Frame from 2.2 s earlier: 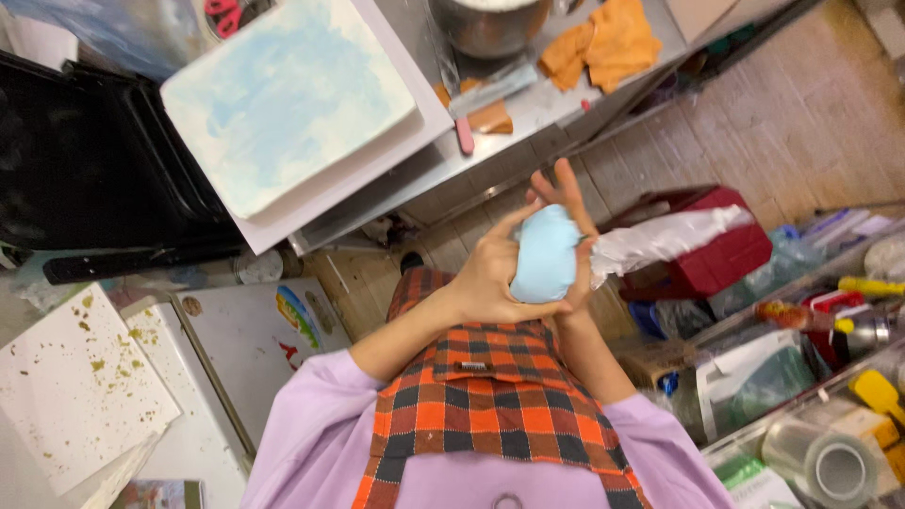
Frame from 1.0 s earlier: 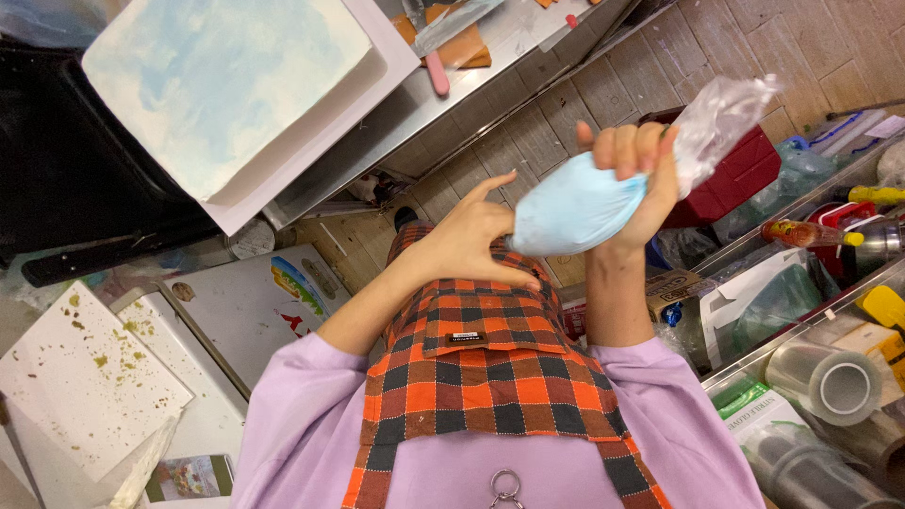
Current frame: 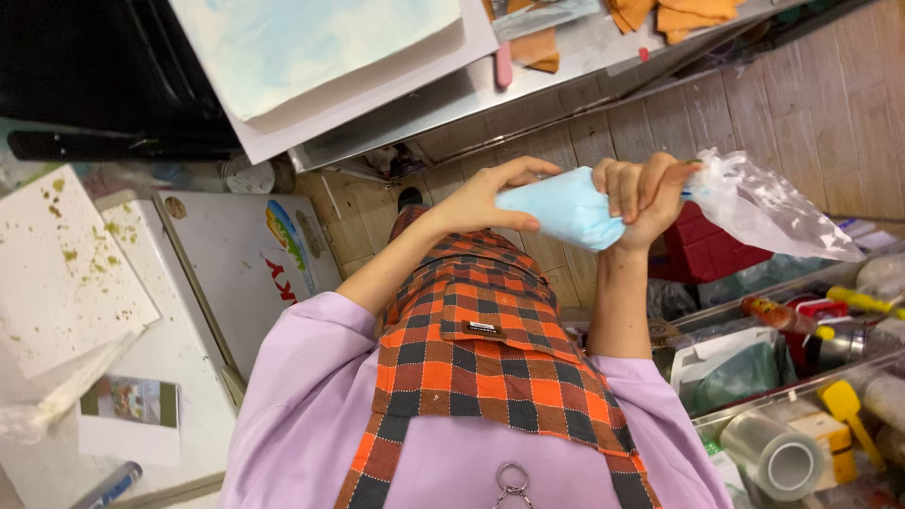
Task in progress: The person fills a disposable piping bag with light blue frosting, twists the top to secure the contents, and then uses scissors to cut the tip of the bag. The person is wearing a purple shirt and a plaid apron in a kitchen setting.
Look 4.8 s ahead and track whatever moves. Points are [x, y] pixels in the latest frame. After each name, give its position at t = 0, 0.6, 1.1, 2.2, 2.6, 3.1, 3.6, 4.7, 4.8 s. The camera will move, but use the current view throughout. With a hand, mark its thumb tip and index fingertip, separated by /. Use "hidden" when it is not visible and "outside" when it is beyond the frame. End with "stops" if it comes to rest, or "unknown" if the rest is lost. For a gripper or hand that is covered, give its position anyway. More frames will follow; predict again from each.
piping bag of light blue frosting: [577, 208] [605, 173] [641, 175] [601, 194] [608, 202] [611, 216] [643, 228] [594, 217] [595, 215]
left hand: [532, 230]/[552, 174] [546, 195]/[547, 148] [519, 144]/[511, 122] [585, 254]/[615, 157] [594, 258]/[623, 148] [584, 268]/[627, 177] [616, 291]/[675, 203] [575, 253]/[599, 181] [576, 259]/[583, 186]
right hand: [703, 170]/[650, 201] [731, 143]/[673, 175] [788, 170]/[720, 189] [668, 166]/[639, 119] [673, 191]/[649, 144] [689, 202]/[663, 144] [708, 220]/[685, 171] [667, 192]/[650, 190] [638, 208]/[633, 176]

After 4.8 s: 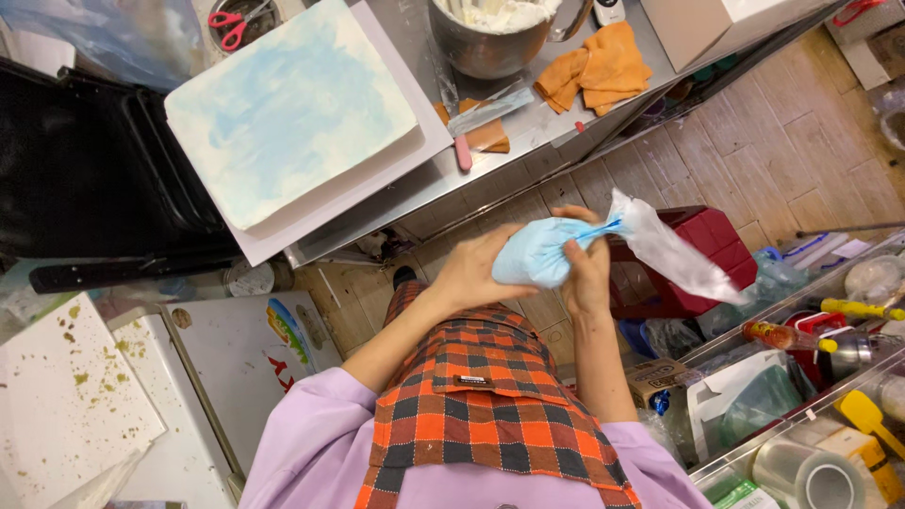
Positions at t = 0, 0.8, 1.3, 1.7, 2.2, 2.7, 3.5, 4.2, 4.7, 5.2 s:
piping bag of light blue frosting: [540, 252] [587, 258] [583, 260] [575, 258] [573, 255] [568, 239] [610, 220] [621, 250] [620, 258] [582, 261]
left hand: [533, 293]/[525, 229] [491, 261]/[489, 252] [487, 259]/[484, 243] [483, 256]/[467, 224] [493, 253]/[480, 231] [564, 284]/[546, 192] [605, 277]/[617, 173] [574, 305]/[597, 228] [520, 260]/[516, 232] [551, 294]/[551, 251]
right hand: [573, 239]/[566, 212] [677, 241]/[638, 262] [668, 241]/[632, 263] [655, 239]/[621, 260] [658, 240]/[621, 257] [612, 225]/[596, 186] [663, 205]/[641, 164] [719, 209]/[686, 239] [736, 216]/[693, 255] [678, 200]/[633, 235]

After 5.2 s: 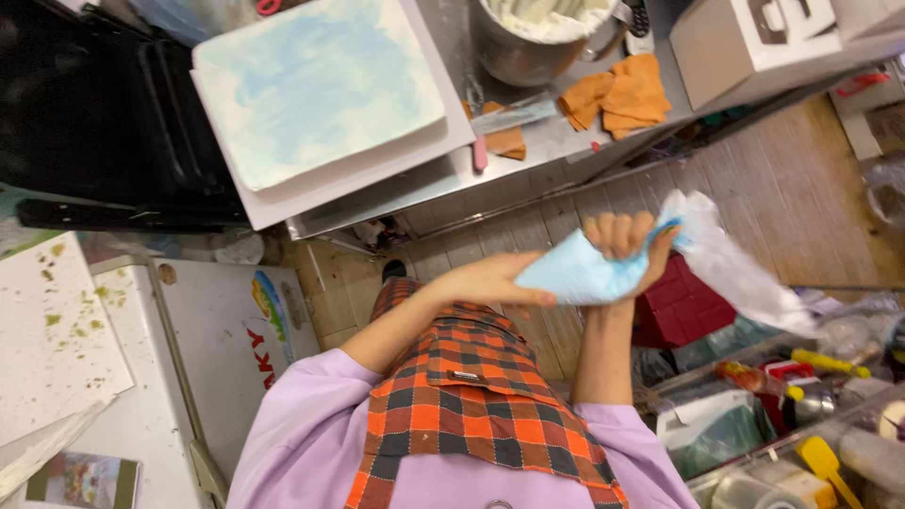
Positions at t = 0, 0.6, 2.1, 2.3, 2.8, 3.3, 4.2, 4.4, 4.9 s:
piping bag of light blue frosting: [587, 271] [602, 279] [415, 213] [416, 209] [384, 209] [380, 209] [274, 367] [253, 408] [199, 426]
left hand: [552, 298]/[557, 259] [559, 303]/[577, 267] [271, 269]/[260, 249] [245, 257]/[237, 242] [296, 266]/[276, 262] [303, 282]/[283, 312] [286, 364]/[203, 364] [252, 429]/[171, 404] [245, 443]/[123, 442]
right hand: [689, 226]/[640, 253] [688, 254]/[650, 277] [489, 171]/[457, 208] [491, 168]/[456, 203] [466, 143]/[443, 185] [460, 83]/[463, 144] [296, 341]/[250, 328] [268, 363]/[229, 360] [214, 391]/[176, 371]

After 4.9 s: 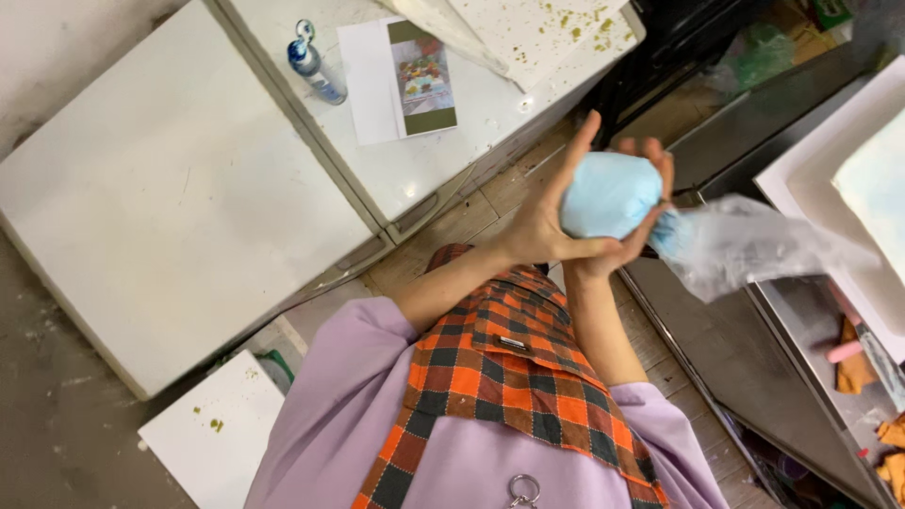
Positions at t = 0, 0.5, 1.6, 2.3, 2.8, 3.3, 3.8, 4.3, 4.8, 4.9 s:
piping bag of light blue frosting: [611, 197] [586, 197] [565, 213] [582, 230] [586, 217] [618, 219] [611, 225] [577, 243] [685, 202] [685, 204]
left hand: [612, 249]/[594, 133] [554, 250]/[540, 130] [582, 221]/[581, 133] [604, 248]/[617, 159] [597, 239]/[606, 149] [587, 248]/[594, 163] [582, 253]/[582, 180] [540, 248]/[558, 263] [414, 137]/[444, 134] [429, 142]/[449, 141]
right hand: [666, 204]/[662, 153] [665, 197]/[609, 157] [600, 222]/[569, 176] [623, 244]/[603, 198] [625, 226]/[601, 190] [690, 193]/[665, 157] [721, 194]/[682, 227] [615, 217]/[581, 229] [849, 201]/[781, 222] [830, 213]/[771, 229]

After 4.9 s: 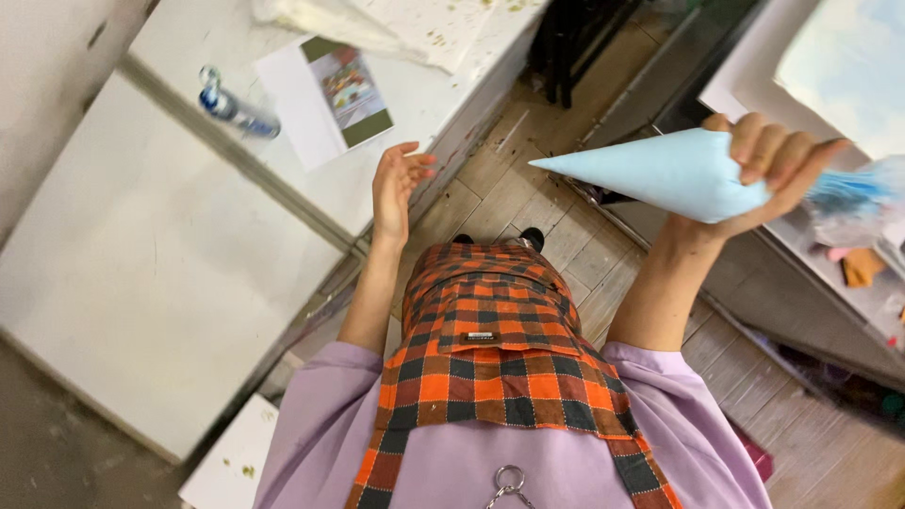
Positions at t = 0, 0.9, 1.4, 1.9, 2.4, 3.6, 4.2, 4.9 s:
piping bag of light blue frosting: [672, 173] [758, 194] [606, 173] [614, 189] [585, 93] [563, 80] [552, 66] [362, 33]
large metal scissors: hidden hidden hidden hidden hidden outside outside [512, 148]
left hand: [396, 156]/[419, 149] [570, 219]/[576, 191] [583, 185]/[583, 140] [627, 151]/[639, 155] outside/[558, 51] outside/[529, 45] outside/[521, 30] outside
right hand: [836, 156]/[769, 185] [881, 235]/[828, 234] [602, 223]/[654, 156] [589, 216]/[624, 181] [746, 150]/[810, 111] outside outside [520, 161]/[514, 163]

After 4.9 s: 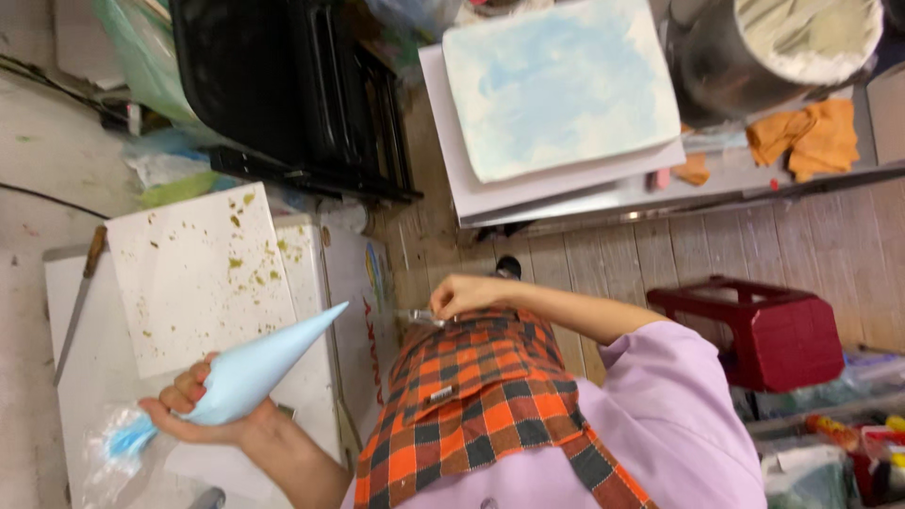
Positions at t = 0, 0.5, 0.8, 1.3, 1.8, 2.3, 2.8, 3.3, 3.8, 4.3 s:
piping bag of light blue frosting: [252, 373] [271, 302] [306, 234] [306, 275] [309, 323] [338, 290] [284, 259] [280, 270] [266, 276] [262, 283]
large metal scissors: [426, 317] [453, 295] [451, 257] [467, 235] [484, 238] [498, 253] [434, 255] [413, 249] [402, 249] [398, 254]
left hand: [140, 403]/[190, 412] [147, 315]/[200, 325] [226, 239]/[238, 226] [193, 293]/[231, 300] [191, 360]/[243, 359] [248, 289]/[321, 246] [178, 284]/[250, 231] [177, 296]/[247, 241] [162, 306]/[230, 248] [160, 314]/[226, 255]
right hand: [439, 322]/[437, 323] [437, 322]/[415, 270] [448, 300]/[432, 250] [430, 272]/[443, 239] [434, 269]/[460, 246] [449, 258]/[475, 241] [427, 291]/[418, 220] [402, 290]/[396, 223] [396, 297]/[388, 225] [393, 301]/[384, 227]

